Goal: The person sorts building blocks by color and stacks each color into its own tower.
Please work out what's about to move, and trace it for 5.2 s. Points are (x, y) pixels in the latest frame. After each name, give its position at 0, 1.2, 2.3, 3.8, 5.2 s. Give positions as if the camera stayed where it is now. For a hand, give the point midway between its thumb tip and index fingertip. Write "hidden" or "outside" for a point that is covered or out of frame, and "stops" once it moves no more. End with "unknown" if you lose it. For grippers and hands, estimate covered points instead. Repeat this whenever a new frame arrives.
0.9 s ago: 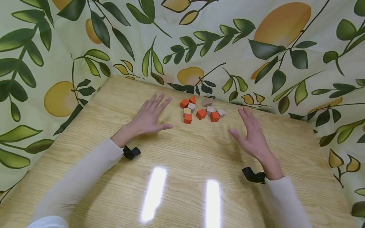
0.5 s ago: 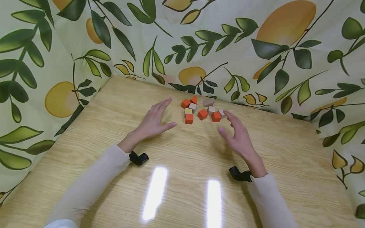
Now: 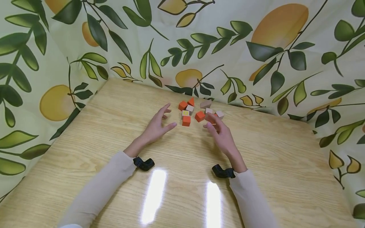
orange cube block: (186, 121) (186, 121) (184, 121) (181, 122) (162, 131)
left hand: (174, 113) (181, 120) (183, 122) (179, 123) (159, 132)
right hand: (209, 119) (191, 120) (189, 122) (184, 124) (164, 133)

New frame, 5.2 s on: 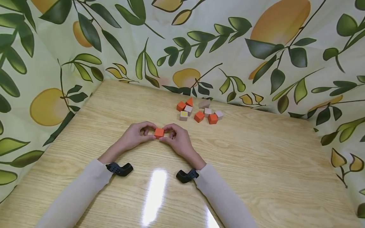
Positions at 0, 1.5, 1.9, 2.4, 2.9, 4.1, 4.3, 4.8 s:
right hand: (162, 135) (190, 115) (202, 114) (203, 115) stops

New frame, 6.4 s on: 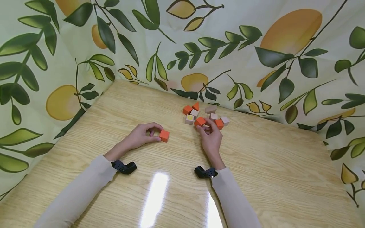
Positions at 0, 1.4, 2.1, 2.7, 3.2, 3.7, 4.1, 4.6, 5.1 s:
orange cube block: (200, 122) (173, 138) stops
right hand: (202, 122) (175, 140) (174, 140) (174, 139) (195, 125) (225, 123) (224, 125) stops

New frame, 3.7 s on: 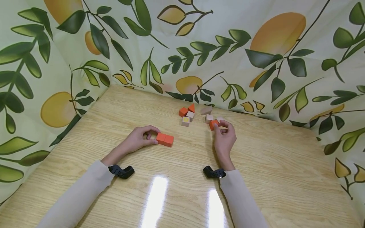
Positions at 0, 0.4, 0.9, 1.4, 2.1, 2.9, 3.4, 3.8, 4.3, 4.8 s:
orange cube block: (214, 125) (214, 124) (214, 125) (213, 125) (212, 124) (206, 120) (192, 120) (177, 122) (163, 129) (162, 133)
right hand: (220, 123) (219, 126) (218, 126) (217, 126) (216, 125) (211, 122) (196, 121) (180, 123) (167, 131) (165, 134)

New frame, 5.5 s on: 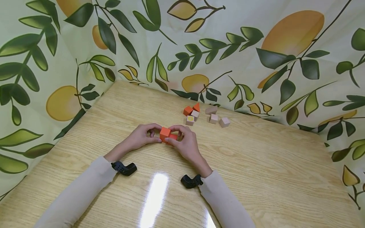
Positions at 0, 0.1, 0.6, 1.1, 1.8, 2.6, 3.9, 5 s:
right hand: (168, 135) (168, 135) (168, 135) (168, 135) (168, 135) (168, 135) (168, 135) (179, 122)

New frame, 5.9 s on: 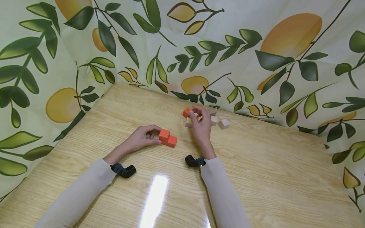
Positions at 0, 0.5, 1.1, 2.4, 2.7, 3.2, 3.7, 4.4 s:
orange cube block: (187, 113) (187, 113) (187, 112) (181, 113) (181, 114) (184, 112) (185, 118) (176, 135)
right hand: (193, 109) (193, 112) (189, 110) (184, 112) (183, 113) (186, 111) (188, 118) (178, 135)

